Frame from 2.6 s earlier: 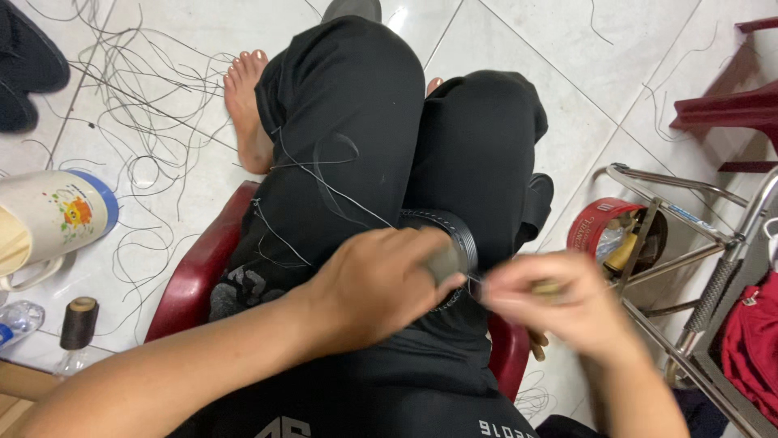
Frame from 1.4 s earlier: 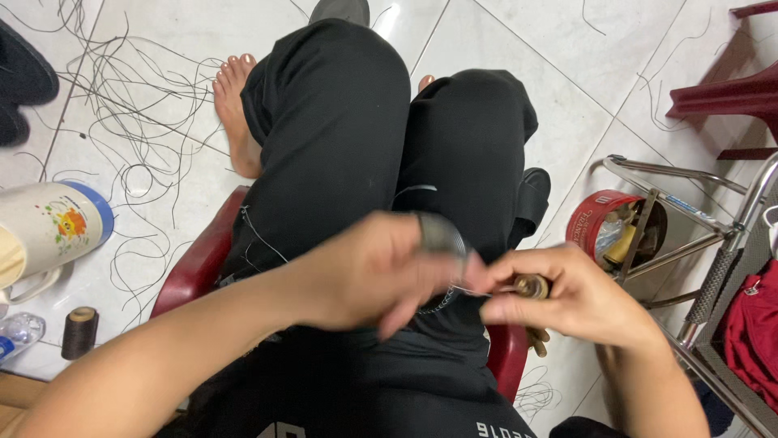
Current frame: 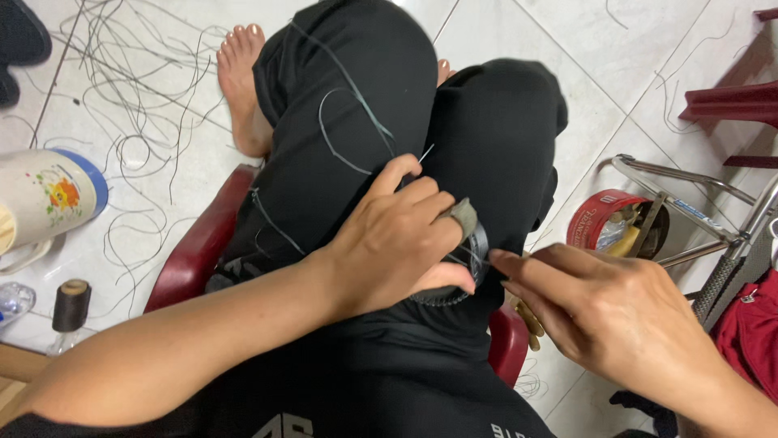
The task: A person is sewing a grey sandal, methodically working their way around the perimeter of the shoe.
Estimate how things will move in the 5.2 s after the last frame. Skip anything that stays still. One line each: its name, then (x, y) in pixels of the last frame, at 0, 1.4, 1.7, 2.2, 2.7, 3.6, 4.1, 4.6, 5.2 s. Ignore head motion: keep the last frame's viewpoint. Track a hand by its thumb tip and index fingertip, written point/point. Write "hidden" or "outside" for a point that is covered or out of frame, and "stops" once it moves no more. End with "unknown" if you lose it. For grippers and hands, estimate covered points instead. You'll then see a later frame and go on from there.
grey sandal: (467, 262) (456, 264) (459, 264) (450, 262) (434, 259) (460, 135) (537, 187) (487, 141) (487, 136)
wooden-handled sewing awl: (489, 263) (548, 283) (540, 294) (666, 263) (536, 251) (541, 219) (600, 237) (543, 269) (512, 252)
grey sewing thread: (365, 116) (383, 154) (381, 160) (465, 268) (470, 205) (385, 209) (454, 237) (351, 80) (382, 129)
left hand: (482, 291)/(427, 252) (423, 244)/(400, 283) (450, 269)/(423, 276) (428, 277)/(380, 277) (514, 110)/(476, 129) (315, 168)/(328, 127) (467, 160)/(473, 160) (470, 255)/(438, 207) (477, 260)/(445, 239)
right hand: (515, 296)/(497, 261) (489, 271)/(474, 251) (472, 295)/(470, 259) (626, 243)/(639, 207) (481, 254)/(487, 267) (510, 207)/(525, 172) (595, 288)/(593, 228) (536, 288)/(524, 245) (512, 270)/(517, 245)

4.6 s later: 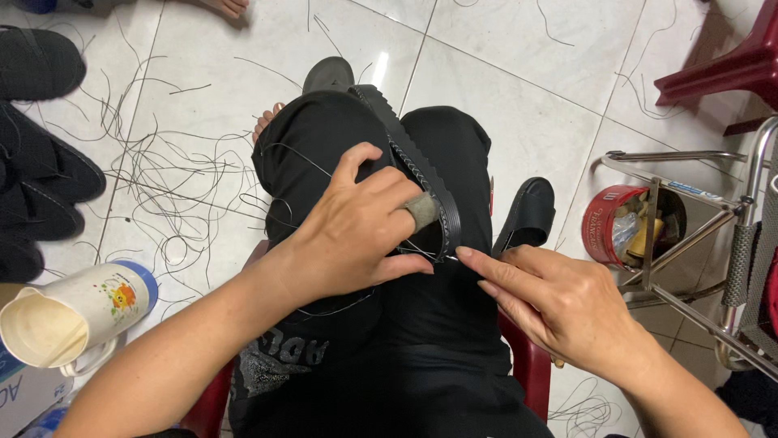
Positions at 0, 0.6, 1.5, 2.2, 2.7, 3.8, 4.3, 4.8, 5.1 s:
grey sandal: (416, 176) (413, 173) (408, 172) (412, 180) (406, 178) (397, 185) (385, 156) stops
wooden-handled sewing awl: (489, 266) (466, 258) (493, 262) (463, 274) (481, 284) (532, 281) (508, 284) (565, 240) (484, 289)
grey sewing thread: (304, 158) (331, 187) (306, 232) (308, 241) (308, 244) (338, 200) (439, 282) (495, 255) (351, 200)
left hand: (433, 269)/(393, 235) (433, 271)/(398, 259) (421, 255)/(416, 240) (421, 265)/(413, 251) (428, 288)/(424, 267) (422, 275)/(389, 284) (423, 208)/(450, 209) (454, 211)/(374, 185) (259, 102)/(246, 82)
right hand: (491, 284)/(465, 250) (469, 274)/(470, 252) (476, 277)/(460, 249) (460, 288)/(465, 264) (485, 296)/(470, 269) (497, 286)/(495, 286) (467, 298)/(464, 294) (507, 264)/(512, 248) (483, 303)/(463, 269)

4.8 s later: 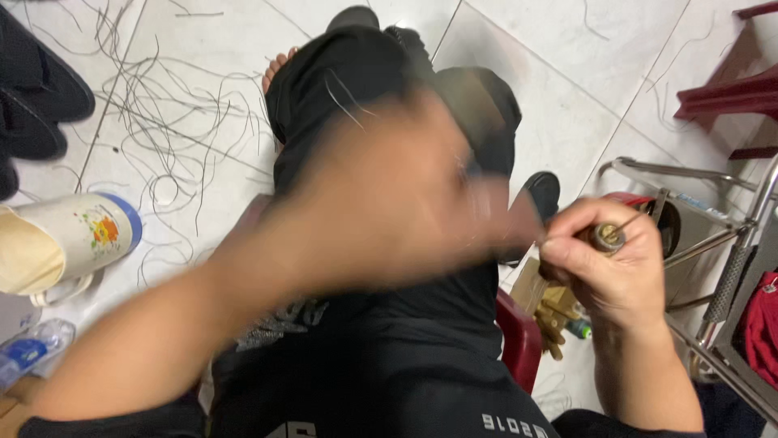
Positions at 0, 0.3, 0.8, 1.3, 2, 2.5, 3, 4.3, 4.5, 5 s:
grey sandal: (416, 61) (416, 61) (449, 137) (450, 173) (451, 158) (451, 161) (451, 161) (451, 161) (451, 161) (443, 150)
wooden-handled sewing awl: (605, 237) (512, 276) (498, 254) (484, 291) (502, 317) (529, 317) (501, 304) (522, 282) (506, 290) (486, 266)
grey sewing thread: (535, 241) (395, 160) (370, 130) (344, 218) (334, 224) (405, 214) (374, 206) (406, 185) (441, 249) (377, 150)
left hand: (508, 187)/(422, 148) (319, 33)/(309, 6) (457, 255)/(437, 217) (435, 334)/(428, 324) (456, 263)/(449, 254) (427, 273)/(400, 274) (453, 284)/(412, 284) (403, 109)/(404, 101) (435, 207)/(418, 187) (462, 275)/(438, 246)
right hand: (539, 254)/(545, 239) (507, 290)/(494, 252) (501, 278)/(495, 247) (486, 306)/(485, 282) (491, 323)/(477, 302) (477, 301)/(467, 281) (466, 290)/(462, 274) (522, 295)/(507, 256) (503, 300)/(489, 265) (487, 283)/(491, 261)

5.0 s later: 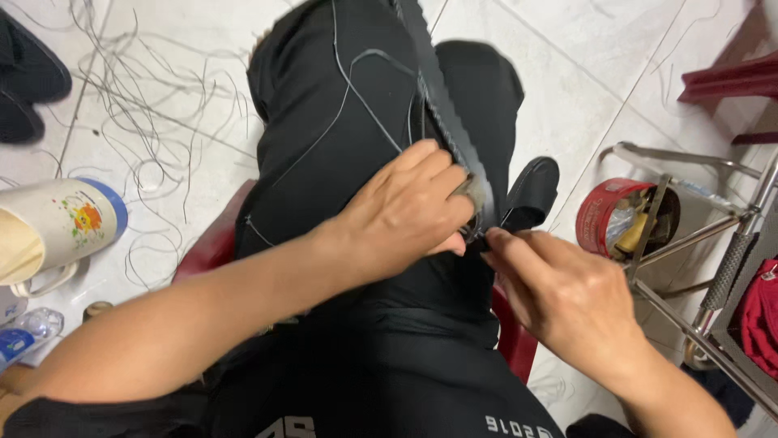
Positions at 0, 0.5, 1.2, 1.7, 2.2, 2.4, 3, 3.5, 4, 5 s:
grey sandal: (444, 116) (446, 141) (439, 135) (445, 141) (445, 141) (445, 141) (445, 141) (443, 140) (450, 156) (450, 156)
wooden-handled sewing awl: (489, 242) (487, 285) (523, 337) (489, 302) (512, 295) (527, 266) (512, 279) (497, 283) (498, 269) (486, 291)
grey sewing thread: (371, 116) (335, 198) (348, 188) (363, 203) (462, 288) (468, 243) (401, 197) (346, 117) (348, 211) (436, 261)
left hand: (462, 251)/(438, 221) (448, 271)/(430, 275) (428, 270)/(406, 280) (428, 282)/(393, 287) (443, 291)/(433, 305) (474, 153)/(476, 161) (377, 114)/(382, 107) (442, 277)/(418, 245) (289, 183)/(304, 180) (391, 234)/(389, 260)
right hand: (490, 260)/(494, 237) (474, 294)/(485, 262) (520, 352)/(502, 329) (451, 280)/(448, 270) (482, 335)/(472, 278) (479, 274)/(480, 277) (517, 290)/(502, 252) (499, 295)/(482, 256) (486, 284)/(490, 258) (488, 298)/(478, 273)

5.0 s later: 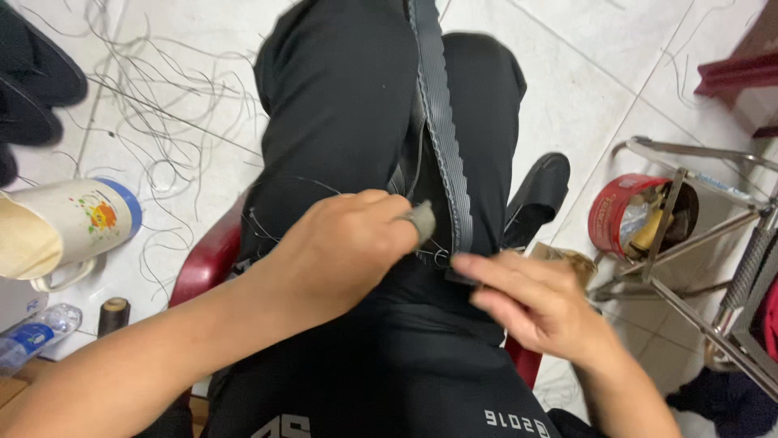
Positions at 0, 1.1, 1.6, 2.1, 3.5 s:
wooden-handled sewing awl: (484, 285) (584, 243) (531, 243) (503, 269) (500, 268)
grey sewing thread: (432, 253) (453, 264) (475, 202) (353, 182) (312, 200)
left hand: (386, 227)/(384, 253) (412, 285)/(382, 298) (469, 101)/(421, 124) (297, 63)/(294, 51) (419, 260)/(394, 263)
right hand: (486, 292)/(476, 266) (542, 247)/(535, 216) (488, 259)/(489, 256) (504, 286)/(480, 247) (509, 288)/(482, 251)

